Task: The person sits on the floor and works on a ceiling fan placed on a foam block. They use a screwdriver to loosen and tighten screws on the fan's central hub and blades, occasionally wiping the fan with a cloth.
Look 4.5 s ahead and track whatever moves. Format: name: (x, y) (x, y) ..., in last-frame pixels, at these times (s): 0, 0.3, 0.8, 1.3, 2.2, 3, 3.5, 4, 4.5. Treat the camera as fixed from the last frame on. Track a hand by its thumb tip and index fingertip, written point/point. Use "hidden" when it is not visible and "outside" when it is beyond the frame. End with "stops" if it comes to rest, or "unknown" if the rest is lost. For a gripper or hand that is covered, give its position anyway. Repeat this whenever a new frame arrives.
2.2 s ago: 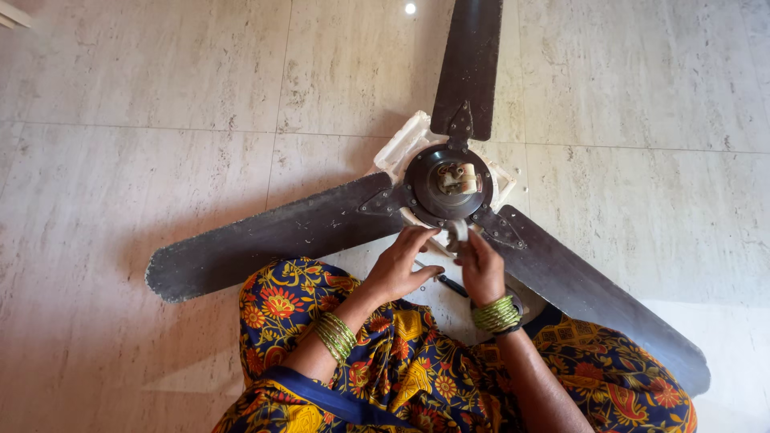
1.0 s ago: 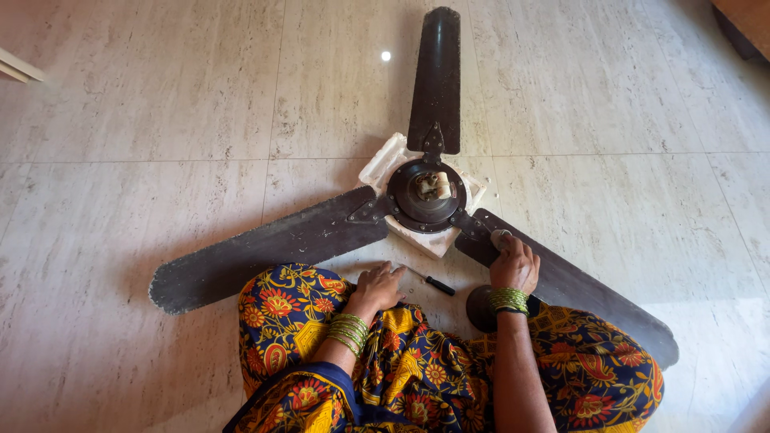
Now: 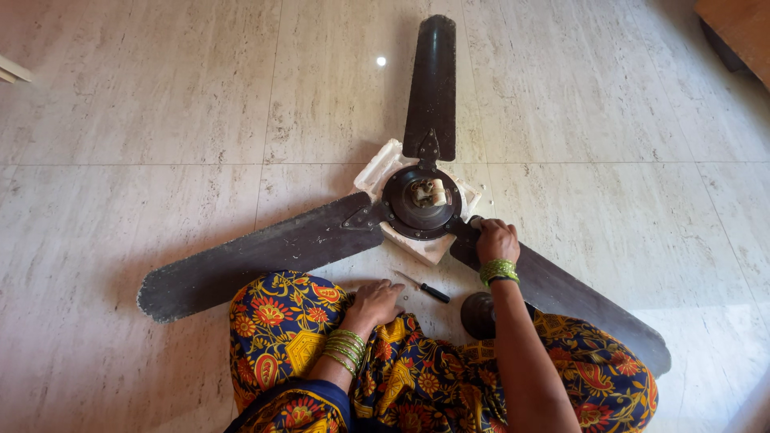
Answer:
small grey cloth: (476, 223) (530, 255) (479, 248) (447, 218) (423, 206) (390, 184) (424, 211) (410, 216) (396, 221)
left hand: (402, 310)/(401, 283) (402, 310)/(400, 283) (401, 314)/(399, 285) (419, 317)/(394, 255) (402, 242)/(377, 192) (391, 236)/(378, 194) (389, 237)/(378, 190) (382, 225)/(379, 189) (381, 222)/(380, 191)
right hand: (486, 226)/(481, 223) (528, 263)/(525, 252) (490, 263)/(485, 249) (450, 228)/(451, 219) (428, 221)/(420, 205) (384, 198)/(385, 192) (425, 224)/(426, 208) (412, 248)/(402, 239) (403, 241)/(394, 231)

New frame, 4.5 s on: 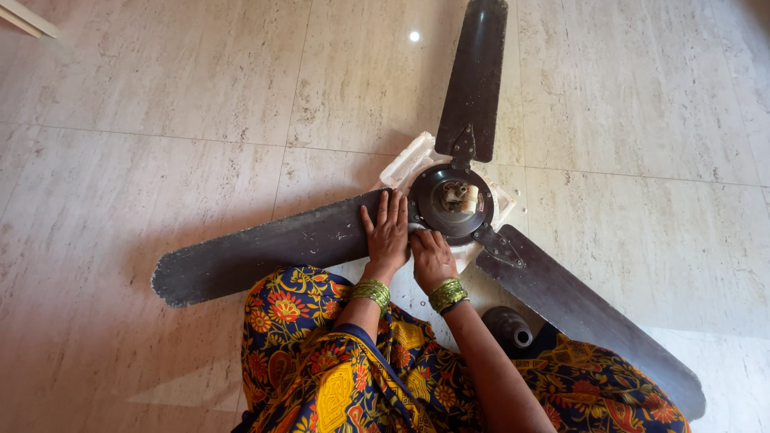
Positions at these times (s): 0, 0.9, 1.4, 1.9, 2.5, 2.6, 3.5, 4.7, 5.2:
small grey cloth: (416, 229) (439, 264) (421, 272) (435, 303) (517, 290) (514, 285) (517, 267) (477, 234) (481, 201)
left hand: (400, 226)/(403, 193) (406, 237)/(417, 233) (408, 233)/(416, 223) (428, 265)/(436, 270) (432, 274)/(433, 252) (437, 275)/(441, 262) (430, 273)/(425, 259) (426, 247)/(423, 253) (431, 250)/(420, 251)
right hand: (422, 251)/(413, 240) (454, 266)/(447, 257) (434, 272)/(425, 265) (448, 296)/(441, 288) (476, 278)/(486, 256) (487, 283)/(481, 251) (500, 278)/(494, 266) (484, 252)/(479, 238) (490, 207)/(483, 198)

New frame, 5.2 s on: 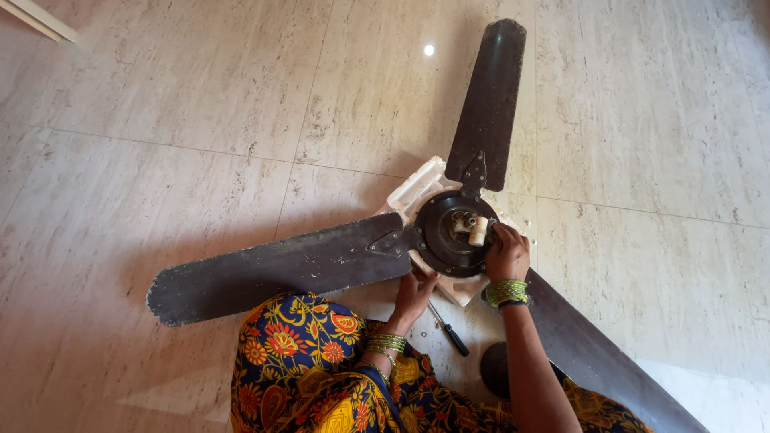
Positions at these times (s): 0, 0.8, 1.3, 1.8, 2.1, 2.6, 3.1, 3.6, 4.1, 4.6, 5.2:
small grey cloth: (492, 229) (472, 167) (499, 237) (466, 266) (432, 279) (404, 263) (378, 249) (355, 236) (215, 272) (276, 255) (368, 227)
left hand: (437, 273)/(425, 272) (436, 277)/(429, 282) (437, 277)/(427, 277) (438, 290)/(423, 285) (434, 287)/(435, 270) (407, 257)/(401, 227) (408, 252)/(405, 225) (334, 253)/(350, 230) (207, 298)/(195, 273) (267, 274)/(259, 243) (361, 248)/(357, 215)
right hand: (500, 236)/(494, 226) (486, 185)/(473, 164) (507, 256)/(499, 242) (475, 285)/(470, 272) (427, 307)/(443, 284) (442, 331)/(446, 311) (434, 348)/(430, 333) (429, 355)/(424, 341) (425, 358)/(420, 345) stops

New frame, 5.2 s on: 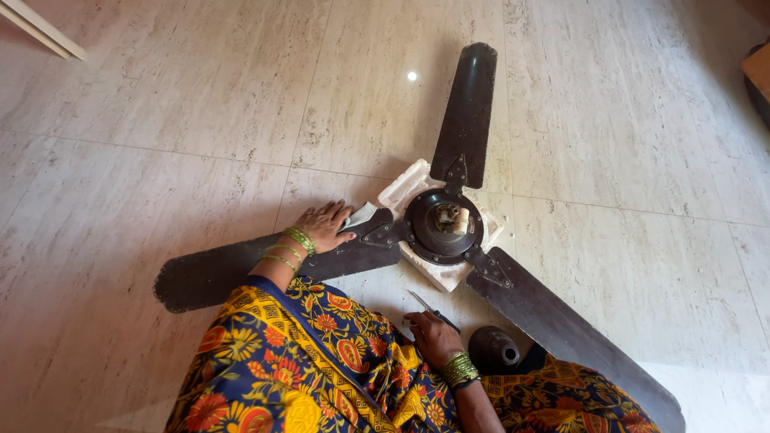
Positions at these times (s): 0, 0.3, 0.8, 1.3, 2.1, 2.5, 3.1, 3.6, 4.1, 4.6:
small grey cloth: (359, 216) (378, 210) (387, 206) (409, 233) (435, 286) (465, 274) (410, 303) (473, 256) (442, 231) (435, 227)
left hand: (352, 235)/(348, 206) (374, 226)/(366, 203) (376, 227)/(387, 211) (408, 255)/(410, 253) (440, 291)/(439, 282) (427, 269)/(424, 259) (420, 273)/(418, 267) (428, 272)/(421, 266) (414, 285)/(410, 272) (414, 300)/(405, 278)
right hand: (414, 327)/(407, 317) (414, 326)/(408, 314) (415, 325)/(408, 313) (414, 321)/(409, 311) (427, 298)/(434, 281) (467, 279)/(471, 261) (420, 309)/(411, 296) (474, 256)/(476, 244) (425, 256)/(422, 231) (433, 242)/(422, 226)

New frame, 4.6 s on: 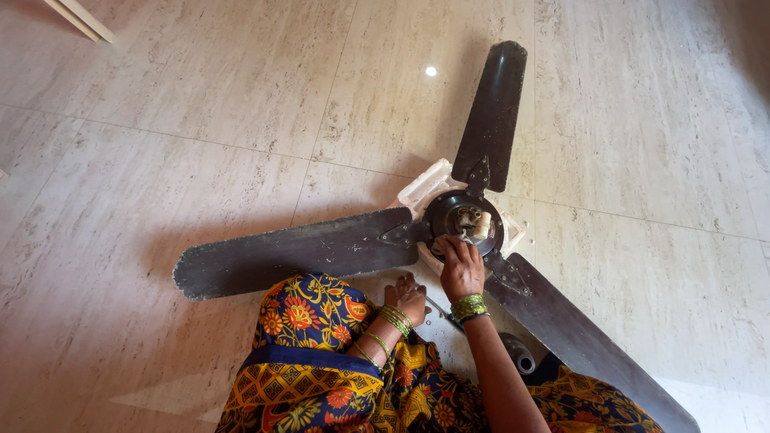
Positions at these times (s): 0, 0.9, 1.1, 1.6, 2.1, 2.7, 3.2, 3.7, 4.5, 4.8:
small grey cloth: (455, 241) (473, 232) (495, 219) (472, 237) (486, 211) (498, 220) (494, 214) (470, 270) (439, 341) (438, 350)
left hand: (427, 312)/(418, 289) (430, 316)/(418, 293) (429, 316)/(417, 293) (432, 314)/(422, 290) (433, 314)/(424, 289) (433, 316)/(423, 290) (431, 317)/(423, 290) (431, 316)/(422, 295) (430, 316)/(438, 304) (426, 336)/(436, 322)
right hand: (452, 257)/(441, 239) (480, 244)/(478, 231) (499, 229)/(500, 222) (478, 244)/(482, 239) (490, 218)/(491, 214) (506, 225)/(509, 226) (501, 224)/(506, 223) (473, 271)/(477, 267) (448, 318)/(447, 307) (458, 328)/(456, 319)

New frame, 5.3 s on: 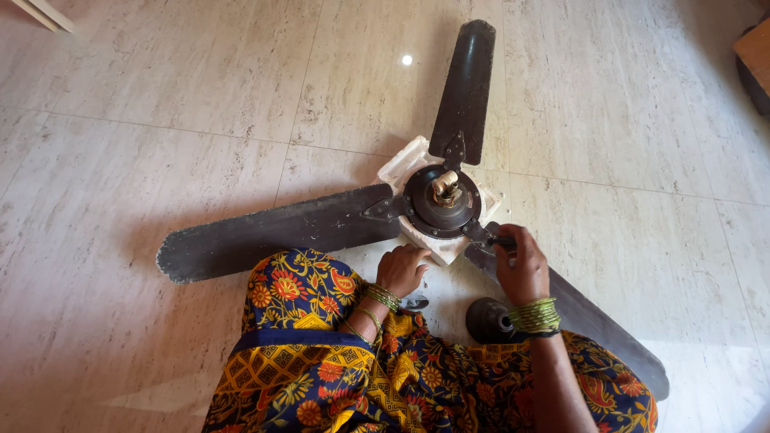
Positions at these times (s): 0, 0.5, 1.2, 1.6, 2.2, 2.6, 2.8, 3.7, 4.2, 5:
small grey cloth: (413, 303) (413, 303) (413, 303) (413, 303) (413, 303) (413, 268) (416, 271) hidden hidden hidden
black-handled screwdriver: (496, 239) (499, 224) (475, 234) (447, 260) (435, 283) hidden hidden hidden hidden hidden
dark brown fan canopy cup: (490, 321) (490, 321) (493, 320) (492, 331) (462, 325) (394, 229) (397, 234) (430, 263) stops
left hand: (426, 269)/(427, 252) (424, 284)/(423, 265) (488, 322)/(494, 298) (507, 335)/(513, 314) (462, 346)/(473, 316) (360, 226)/(376, 218) (362, 228)/(384, 222) (400, 249)/(415, 249) (406, 245)/(421, 247) (411, 256)/(428, 251)
right hand: (499, 246)/(505, 231) (506, 229)/(511, 214) (478, 238)/(479, 227) (449, 268)/(448, 260) (447, 269)/(442, 262) (411, 286)/(405, 270) (415, 277)/(415, 271) (436, 280)/(441, 255) (416, 288)/(416, 266) (415, 285)/(412, 276)

